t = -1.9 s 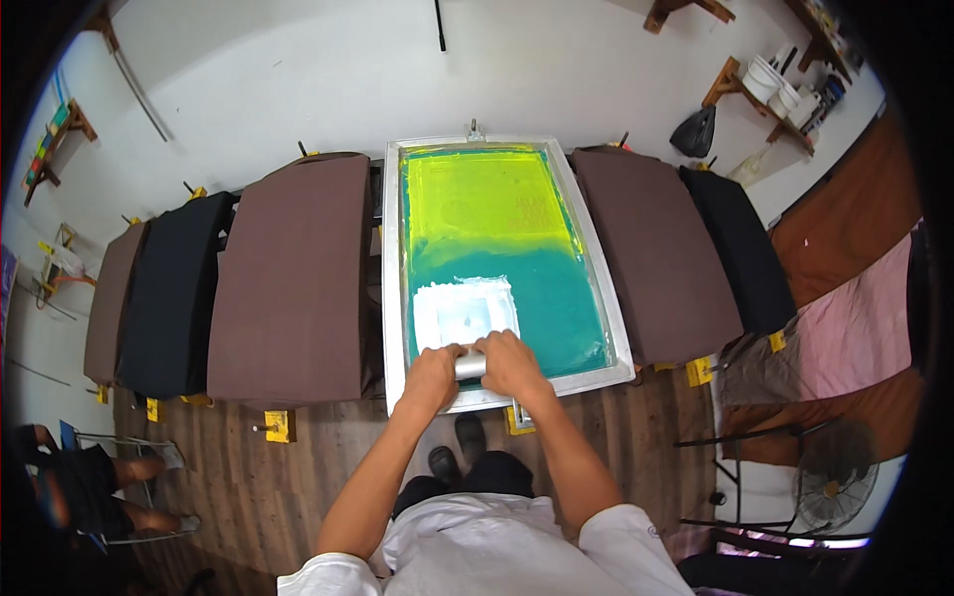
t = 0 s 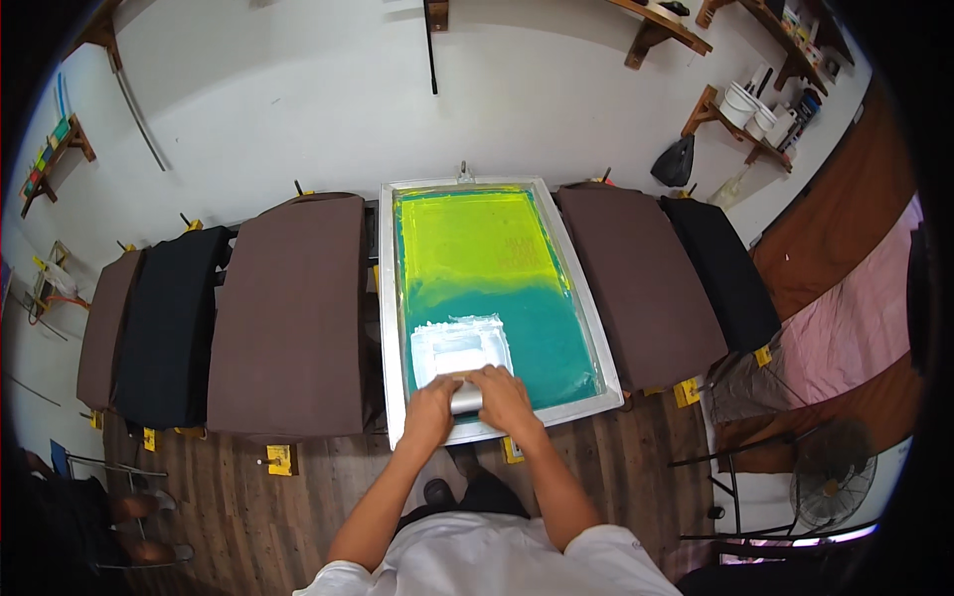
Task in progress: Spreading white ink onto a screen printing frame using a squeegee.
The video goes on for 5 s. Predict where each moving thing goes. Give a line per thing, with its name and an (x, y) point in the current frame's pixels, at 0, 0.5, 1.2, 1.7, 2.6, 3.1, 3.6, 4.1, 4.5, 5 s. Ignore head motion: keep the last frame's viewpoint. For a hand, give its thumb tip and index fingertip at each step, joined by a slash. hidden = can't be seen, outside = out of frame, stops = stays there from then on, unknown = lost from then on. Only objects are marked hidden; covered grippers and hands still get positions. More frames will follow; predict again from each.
metal-handled squeegee: (467, 395) (474, 423) (462, 375) (466, 401) (466, 395) (472, 407) (470, 408) (473, 414) (475, 415) (466, 361)
left hand: (443, 404)/(458, 386) (451, 434)/(465, 413) (440, 412)/(455, 371) (441, 430)/(460, 393) (447, 422)/(461, 390) (450, 433)/(466, 397) (451, 436)/(468, 402) (455, 437)/(471, 409) (459, 439)/(473, 407) (442, 367)/(459, 348)
right hand: (485, 405)/(471, 381) (499, 430)/(477, 407) (482, 395)/(465, 371) (496, 421)/(472, 391) (495, 421)/(472, 387) (500, 429)/(476, 398) (499, 429)/(477, 397) (504, 438)/(480, 404) (505, 437)/(483, 407) (489, 363)/(469, 348)

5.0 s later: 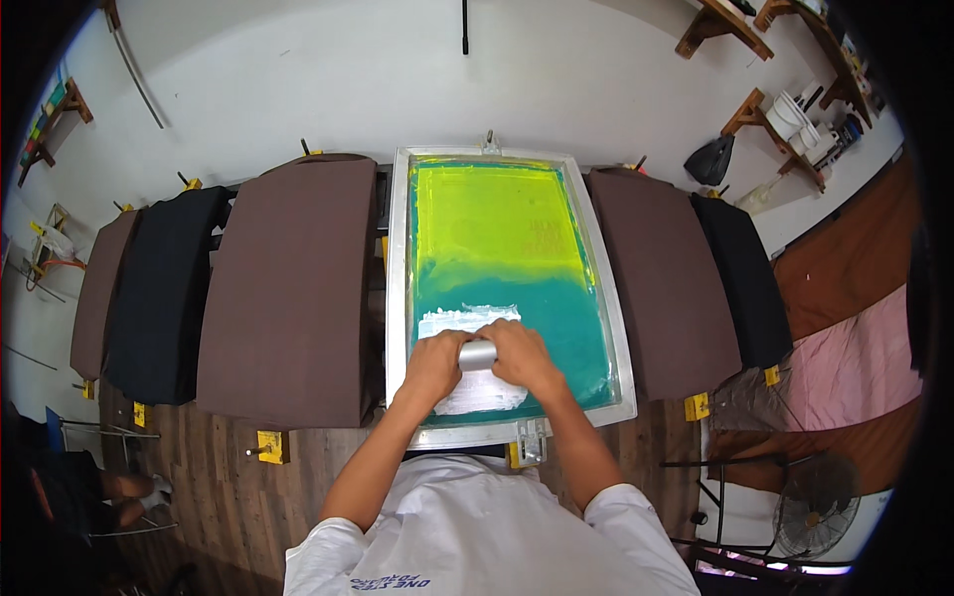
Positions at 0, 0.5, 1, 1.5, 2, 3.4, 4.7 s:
metal-handled squeegee: (477, 353) (480, 406) (480, 358) (482, 358) (485, 399) (482, 341) (483, 406)
left hand: (450, 358)/(471, 339) (457, 421)/(472, 395) (456, 361)/(469, 346) (456, 366)/(467, 357) (460, 414)/(475, 391) (458, 347)/(470, 336) (474, 426)/(477, 399)
right hand: (501, 358)/(481, 338) (505, 423)/(486, 395) (504, 365)/(484, 344) (501, 364)/(483, 349) (506, 412)/(487, 387) (501, 346)/(487, 329) (539, 449)/(556, 436)

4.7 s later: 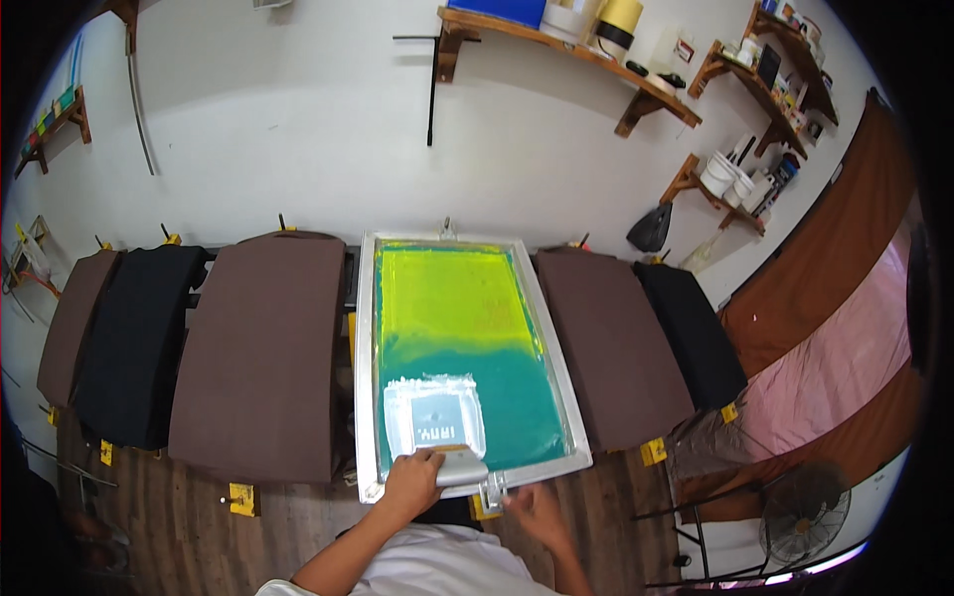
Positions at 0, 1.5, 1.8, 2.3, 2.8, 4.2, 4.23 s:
right hand: (504, 503)/(519, 491) (504, 520)/(496, 522) (509, 521)/(502, 525) (499, 525)/(494, 524) (495, 533)/(495, 530) (498, 510)/(516, 494) (491, 504)/(507, 482)

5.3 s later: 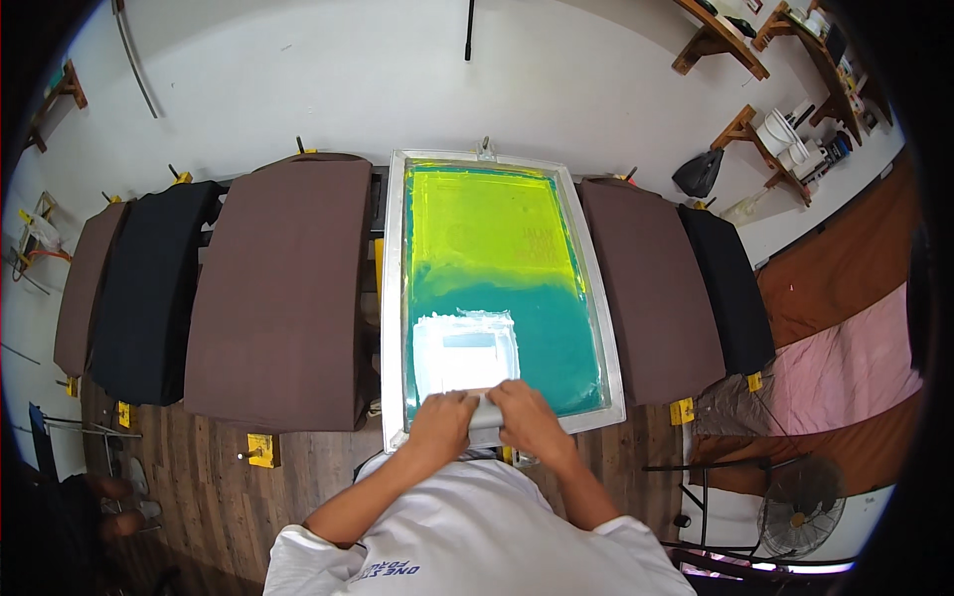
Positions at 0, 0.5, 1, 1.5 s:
metal-handled squeegee: (483, 410) (455, 364) (480, 356) (483, 391)
left hand: (456, 431)/(474, 401) (431, 378)/(443, 356) (460, 374)/(466, 355) (458, 386)/(481, 382)
right hand: (505, 422)/(494, 403) (477, 368)/(465, 353) (501, 361)/(489, 351) (497, 411)/(499, 398)

